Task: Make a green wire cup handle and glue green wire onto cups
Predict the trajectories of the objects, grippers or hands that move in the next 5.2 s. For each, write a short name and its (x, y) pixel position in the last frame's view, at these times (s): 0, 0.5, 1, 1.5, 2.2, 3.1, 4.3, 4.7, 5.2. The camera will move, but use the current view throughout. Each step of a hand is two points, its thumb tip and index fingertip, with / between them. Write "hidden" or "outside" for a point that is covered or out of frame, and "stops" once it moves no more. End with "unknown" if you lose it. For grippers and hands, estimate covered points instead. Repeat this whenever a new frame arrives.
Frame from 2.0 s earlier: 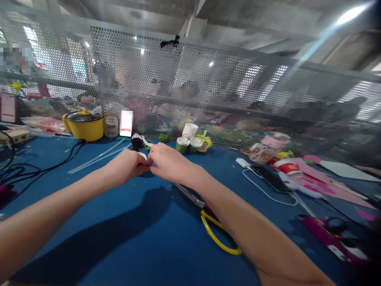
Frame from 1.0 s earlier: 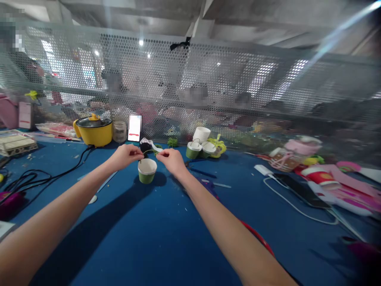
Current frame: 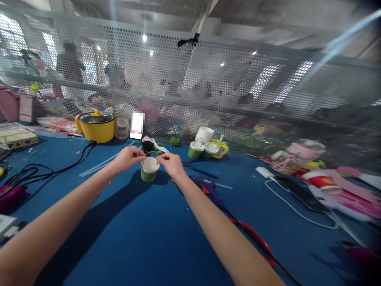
green-wrapped paper cup: (149, 169) (149, 169) (149, 168) (166, 187) (168, 203) (167, 207) (173, 220) stops
short green wire handle: (151, 152) (151, 153) (152, 158) (165, 176) (173, 202) (176, 206) (182, 223) (179, 221) (178, 219)
left hand: (146, 157)/(145, 160) (145, 159)/(144, 161) (150, 178)/(151, 155) (167, 205)/(163, 175) (162, 215)/(164, 183) (165, 218)/(166, 185) (165, 234)/(173, 195) (168, 240)/(171, 194) (167, 240)/(171, 194)
right hand: (157, 157)/(156, 160) (158, 159)/(156, 161) (156, 158)/(155, 160) (162, 211)/(172, 166) (175, 222)/(182, 199) (174, 224)/(176, 235) (182, 209)/(177, 203) (182, 207)/(177, 207) (182, 206)/(178, 208)

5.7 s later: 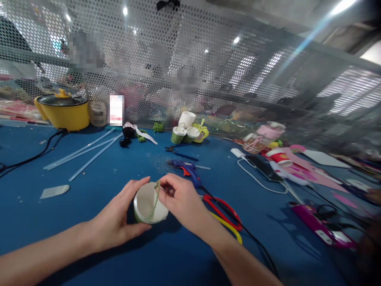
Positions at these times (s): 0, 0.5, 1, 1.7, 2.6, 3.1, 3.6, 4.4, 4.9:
green-wrapped paper cup: (150, 203) (149, 204) (149, 202) (138, 188) (140, 188) (148, 202) (153, 202) (151, 205) (149, 205)
short green wire handle: (156, 202) (160, 203) (159, 202) (152, 188) (151, 187) (157, 201) stops
left hand: (146, 222)/(150, 179) (143, 217)/(151, 181) (143, 215)/(149, 179) (137, 194)/(134, 167) (139, 197)/(136, 169) (146, 223)/(149, 184) (147, 219)/(146, 214) (144, 217)/(143, 223) (143, 214)/(143, 219)
right hand: (160, 188)/(157, 191) (155, 189)/(153, 184) (153, 188)/(154, 180) (140, 212)/(141, 202) (140, 211)/(139, 205) (153, 188)/(155, 184) (159, 186)/(160, 191) (159, 188)/(159, 193) (154, 188)/(155, 190)

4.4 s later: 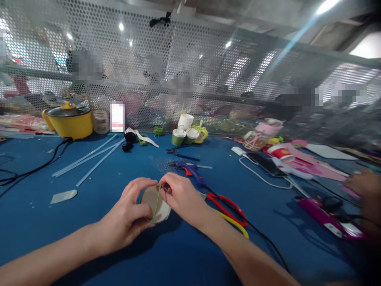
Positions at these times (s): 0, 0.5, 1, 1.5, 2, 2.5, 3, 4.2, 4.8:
green-wrapped paper cup: (156, 204) (154, 204) (155, 198) (147, 192) (142, 184) (147, 198) (140, 189) (146, 172) (166, 123)
short green wire handle: (157, 201) (160, 200) (161, 196) (156, 191) (153, 180) (159, 184) (151, 169) (151, 151) (169, 115)
left hand: (150, 216)/(150, 221) (149, 213)/(149, 217) (151, 216)/(152, 189) (144, 205)/(148, 174) (139, 196)/(140, 168) (151, 216)/(151, 181) (151, 202)/(145, 176) (157, 180)/(146, 159) (153, 167)/(141, 156)
right hand: (163, 188)/(163, 192) (158, 187)/(159, 190) (162, 183)/(159, 187) (156, 188)/(152, 192) (169, 170)/(171, 184) (153, 188)/(161, 191) (153, 188)/(153, 192) (156, 160)/(155, 162) (168, 121)/(169, 125)

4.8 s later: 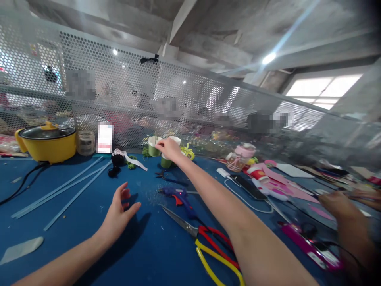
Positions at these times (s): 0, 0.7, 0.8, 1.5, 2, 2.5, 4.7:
red and white paper cup: hidden hidden hidden (177, 131) (121, 218) (124, 219) (124, 219)
loose green wire bundle: (131, 166) (131, 166) (131, 166) (131, 166) (131, 166) (131, 166) (137, 154)
left hand: (139, 199)/(127, 184) (137, 200)/(131, 186) (137, 200)/(132, 187) (138, 202)/(134, 189) (108, 165)/(104, 158) (119, 175)/(125, 172) (133, 160)/(134, 161)
right hand: (156, 146)/(157, 149) (164, 141)/(166, 139) (169, 139)/(171, 136) (175, 130)/(177, 129) (130, 220)/(130, 223) (155, 206)/(150, 203) (140, 149)/(141, 146)

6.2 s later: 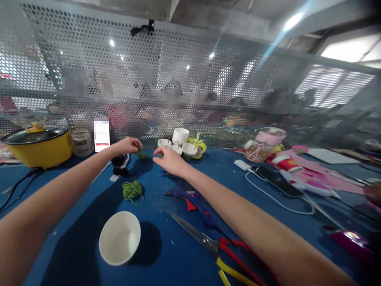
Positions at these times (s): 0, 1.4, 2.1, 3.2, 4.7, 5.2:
round green wire bundle: (132, 190) (132, 190) (132, 190) (129, 174) (120, 183) (113, 170)
loose green wire bundle: (142, 153) (156, 183) (170, 177) hidden hidden (158, 169)
left hand: (140, 151)/(142, 150) (128, 162)/(120, 167) (79, 146)/(79, 137) (129, 184)/(133, 173) (120, 194)/(123, 178) (118, 175)/(118, 179)
right hand: (151, 162)/(150, 157) (132, 170)/(134, 184) (163, 173)/(153, 183) (135, 185)/(137, 186) (157, 167)/(157, 172) (194, 118)/(193, 116)

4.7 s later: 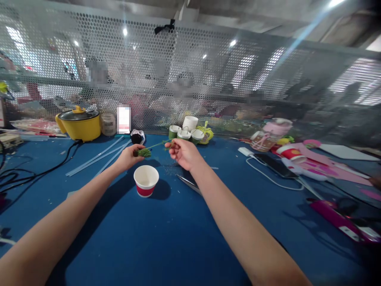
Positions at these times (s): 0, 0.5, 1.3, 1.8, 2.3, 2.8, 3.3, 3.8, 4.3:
red and white paper cup: (146, 181) (146, 181) (146, 183) (166, 169) (154, 193) (156, 184) (147, 176) (149, 177) (150, 178)
blue hot glue gun: (196, 170) (196, 170) (196, 170) (196, 170) (196, 170) (194, 170) (194, 151) (183, 171) (181, 175)
round green wire bundle: (143, 153) (138, 144) (153, 140) stops
left hand: (144, 159)/(146, 149) (142, 147)/(141, 150) (155, 186)/(152, 176) (159, 159)/(157, 163) (159, 202)/(168, 172) (167, 184)/(164, 172) (154, 176)/(151, 169) (156, 177)/(150, 171) (157, 179)/(150, 172)
right hand: (173, 140)/(173, 142) (205, 102)/(205, 100) (162, 175)/(161, 176) (179, 169)/(172, 150) (158, 202)/(159, 180) (196, 176)/(203, 175) (191, 159)/(193, 162) (173, 179)/(173, 183) (171, 182)/(175, 191)

